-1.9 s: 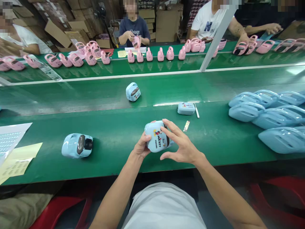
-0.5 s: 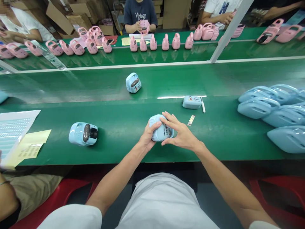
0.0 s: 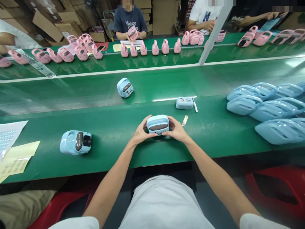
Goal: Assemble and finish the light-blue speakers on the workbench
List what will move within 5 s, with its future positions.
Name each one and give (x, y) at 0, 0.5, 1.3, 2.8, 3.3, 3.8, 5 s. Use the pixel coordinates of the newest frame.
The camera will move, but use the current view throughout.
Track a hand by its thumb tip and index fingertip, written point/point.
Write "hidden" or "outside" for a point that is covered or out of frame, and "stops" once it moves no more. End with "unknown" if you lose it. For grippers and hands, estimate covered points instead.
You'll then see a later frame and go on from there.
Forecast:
light-blue speaker with handle: (158, 125) (153, 124) (161, 111) (133, 92) stops
light-blue Mickey front cover: (184, 102) (184, 102) (184, 102) (184, 102) (181, 102) (181, 102) (171, 116)
left hand: (158, 136)/(152, 118) (160, 138)/(156, 122) (152, 128)/(143, 117) (179, 153)/(175, 130) (133, 131)/(136, 125) (130, 130)/(134, 124) (137, 127)/(139, 121)
right hand: (161, 135)/(163, 117) (168, 119)/(159, 121) (159, 103)/(158, 105) unknown

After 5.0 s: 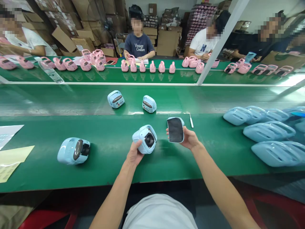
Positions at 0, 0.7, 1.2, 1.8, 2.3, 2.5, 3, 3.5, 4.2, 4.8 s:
light-blue speaker with handle: (145, 139) (151, 142) (155, 142) (156, 142) (155, 146) (155, 147) (153, 148) (154, 135) (155, 142) (156, 141)
light-blue Mickey front cover: (175, 130) (160, 140) (157, 142) (158, 141) (160, 148) (161, 148) (161, 148) (157, 139) hidden hidden
left hand: (141, 138)/(143, 132) (153, 141)/(148, 129) (150, 139)/(155, 135) (151, 139)/(155, 134) (154, 146)/(154, 131) (157, 147)/(154, 133) (158, 145)/(153, 135) (154, 141)/(147, 128) (158, 153)/(154, 134) (158, 152)/(154, 133)
right hand: (181, 126)/(168, 127) (153, 152)/(156, 129) (155, 162)/(160, 129) (159, 158)/(160, 136) (155, 167)/(157, 140) (157, 164)/(156, 139) (156, 168)/(155, 139) (165, 140)/(161, 130) (165, 134)/(157, 134) (167, 131)/(159, 135)

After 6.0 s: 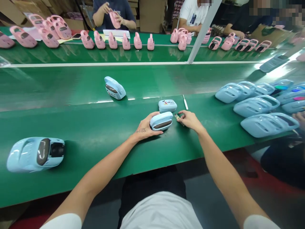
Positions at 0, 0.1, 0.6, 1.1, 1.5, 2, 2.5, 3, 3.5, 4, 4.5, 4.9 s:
small yellowish flat blade: (178, 118) (182, 114) (168, 128) (167, 128) (167, 128) (166, 129) (166, 131) (166, 131) (187, 106) (177, 116) stops
left hand: (163, 133)/(160, 114) (164, 134)/(160, 114) (164, 133)/(160, 115) (165, 133)/(162, 116) (164, 132)/(162, 115) (164, 133)/(162, 115) (165, 133)/(162, 116) (166, 133)/(162, 115) (159, 129)/(155, 114) (158, 129)/(153, 114) (161, 131)/(152, 114) (163, 129)/(155, 115)
right hand: (178, 119)/(178, 116) (180, 115)/(180, 117) (161, 130)/(160, 131) (162, 129)/(161, 132) (162, 129)/(161, 131) (162, 129)/(161, 132) (163, 129)/(161, 134) (162, 129)/(163, 133) (181, 106)/(185, 105) (178, 111)/(180, 110) (162, 129)/(162, 112) (162, 127)/(161, 117)

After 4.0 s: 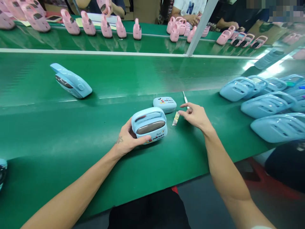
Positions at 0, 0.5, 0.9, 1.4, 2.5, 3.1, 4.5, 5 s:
light-blue speaker with handle: (150, 125) (153, 127) (150, 128) (152, 126) (157, 129) (161, 130) stops
thin white-handled tool: (186, 100) (186, 100) (186, 100) (186, 100) (186, 100) (188, 124) hidden (156, 149)
left hand: (152, 138)/(146, 116) (157, 141)/(144, 117) (159, 140)/(148, 118) (162, 152)/(148, 111) (159, 146)/(156, 122) (165, 148)/(159, 125) (165, 146)/(159, 122) (164, 145)/(160, 123)
right hand: (178, 112)/(180, 110) (158, 139)/(157, 114) (157, 136)/(156, 121) (160, 131)/(156, 120) (188, 97)/(191, 94) (192, 127)/(182, 126) unknown

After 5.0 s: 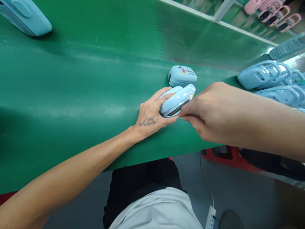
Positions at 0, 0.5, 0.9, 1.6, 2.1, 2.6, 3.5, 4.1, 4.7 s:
light-blue speaker with handle: (177, 101) (180, 100) (188, 92) (233, 117) (221, 90) (193, 7) hidden hidden (62, 1)
light-blue speaker with exposed driver: outside outside outside outside outside outside outside (84, 69) (127, 91)
thin white-handled tool: (180, 116) (205, 108) (222, 103) (222, 103) (222, 103) (222, 103) (203, 119) (213, 83) (213, 83)
left hand: (178, 117)/(177, 93) (178, 119)/(176, 93) (169, 119)/(172, 90) (156, 69)/(165, 89) (151, 72)/(165, 88) (57, 132)/(62, 126) unknown

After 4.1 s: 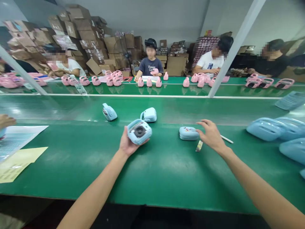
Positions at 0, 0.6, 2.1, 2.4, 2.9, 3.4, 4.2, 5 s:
light-blue speaker with handle: (149, 115) (142, 116) (154, 108) stops
light-blue speaker with exposed driver: (140, 132) (157, 141) (156, 129) (157, 130) (159, 133) (158, 132) (158, 131) (164, 137)
light-blue Mickey front cover: (189, 132) hidden (186, 130) (188, 128) (184, 130) (181, 134) (180, 135) (173, 136)
left hand: (128, 125)/(140, 125) (145, 131)/(154, 134) (147, 123)/(156, 122) (145, 122)/(156, 123) (155, 129)/(158, 127) (158, 130)/(159, 126) (158, 129)/(157, 126) (169, 140)/(162, 126)
right hand: (198, 130)/(195, 125) (144, 123)/(142, 113) (191, 137)/(180, 127) (193, 134)/(181, 123) (190, 130)/(179, 125) (185, 133)/(181, 126) (187, 130)/(180, 122) (170, 144)/(171, 128)

